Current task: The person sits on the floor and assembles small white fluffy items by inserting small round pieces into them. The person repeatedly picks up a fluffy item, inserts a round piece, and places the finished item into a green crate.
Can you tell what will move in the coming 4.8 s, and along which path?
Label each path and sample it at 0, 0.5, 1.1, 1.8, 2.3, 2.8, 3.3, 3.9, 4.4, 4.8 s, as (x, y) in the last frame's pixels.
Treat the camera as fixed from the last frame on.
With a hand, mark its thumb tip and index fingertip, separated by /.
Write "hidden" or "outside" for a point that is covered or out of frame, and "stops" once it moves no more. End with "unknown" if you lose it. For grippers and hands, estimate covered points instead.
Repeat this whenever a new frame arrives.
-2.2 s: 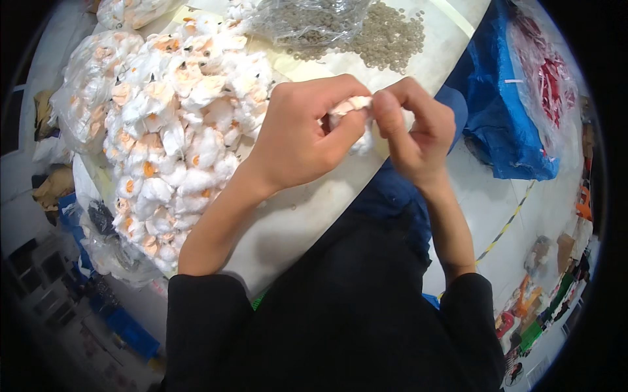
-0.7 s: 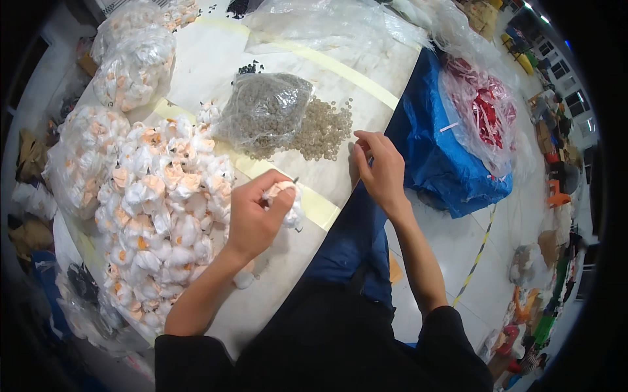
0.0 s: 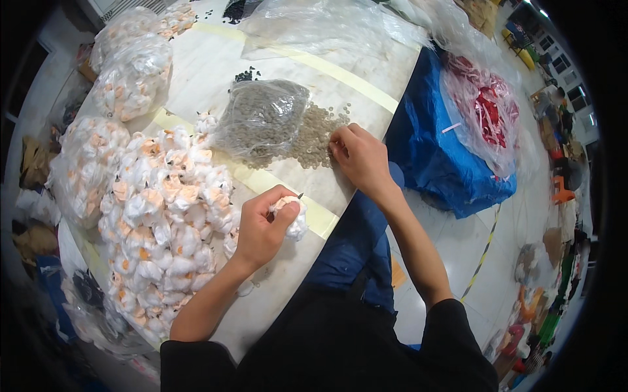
small round washer: hidden hidden hidden hidden hidden hidden hidden hidden (292, 134) (308, 154)
right hand: (335, 146)/(336, 141) (328, 151)/(331, 147) (321, 189)/(320, 183) (317, 201)/(311, 187) (321, 172)/(314, 161) (281, 144)/(271, 127) (281, 134)/(276, 127) (277, 133)/(277, 128) (291, 140)/(295, 144) (311, 158)/(313, 160)

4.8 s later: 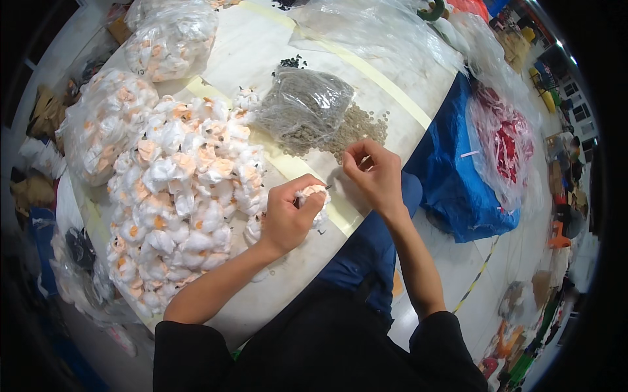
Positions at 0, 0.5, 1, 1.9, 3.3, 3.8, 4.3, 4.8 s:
white and peach fluffy item: (314, 198) (316, 201) (319, 206) (323, 208) (325, 215) stops
small round washer: (344, 152) (334, 194) (337, 199) (338, 204) (339, 208) (340, 209) (341, 212) (342, 215)
left hand: (322, 193)/(322, 192) (323, 199)/(325, 200) (327, 207)/(329, 209) (332, 210)/(333, 208) (334, 214)/(329, 220) (339, 214)/(334, 220) (332, 216)/(334, 216) (333, 221)/(334, 220)
right hand: (347, 156)/(348, 158) (344, 191)/(336, 189) (339, 203)/(341, 197) (339, 212)/(342, 207) (341, 214)/(341, 205) (344, 216)/(346, 209) (346, 220)/(344, 211) (343, 224)/(347, 211)

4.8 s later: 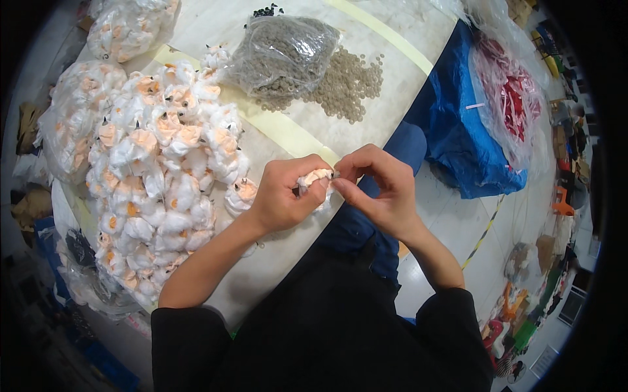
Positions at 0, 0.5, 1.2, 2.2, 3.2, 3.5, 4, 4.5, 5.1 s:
white and peach fluffy item: (315, 180) (315, 180) (315, 178) (326, 187) (306, 177) (289, 173) hidden hidden hidden
left hand: (324, 182)/(326, 181) (324, 181)/(325, 179) (325, 180)/(326, 178) (334, 191)/(328, 186) (316, 179)/(315, 177) (291, 173)/(296, 158) (296, 208)/(292, 196) (310, 208)/(302, 207) unknown
right hand: (337, 185)/(340, 170) (338, 180)/(342, 169) (338, 180)/(339, 170) (340, 188)/(346, 182) (323, 178)/(328, 172) (340, 162)/(340, 155) outside outside unknown

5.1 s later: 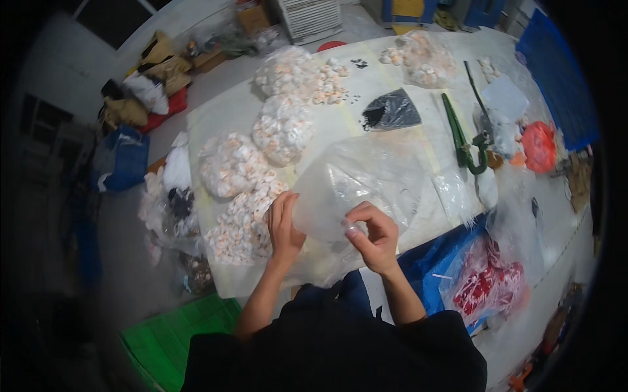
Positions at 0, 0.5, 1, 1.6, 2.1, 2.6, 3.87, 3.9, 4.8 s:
large clear plastic bag: (355, 196) (256, 232) (214, 240) (187, 239) (202, 247) (204, 243) (194, 242) (193, 243) (183, 257)
bunch of white fluffy items: (243, 225) hidden hidden (264, 225) (262, 229) (262, 213) (210, 248) (208, 250) (182, 256)
left hand: (305, 221)/(294, 198) (237, 250)/(217, 229) (199, 242)/(190, 233) (164, 245)/(149, 234) (174, 241)/(173, 241) (167, 251)/(166, 252) (176, 248)/(185, 249) (174, 250)/(183, 250) (159, 269)/(162, 263)
right hand: (349, 231)/(347, 224) (280, 226)/(278, 221) (202, 206)/(203, 202) (273, 239)/(252, 214) (269, 231)/(254, 222) (268, 219)/(260, 199) (205, 260)/(209, 255) (204, 263)/(209, 259) (230, 256)/(221, 231)

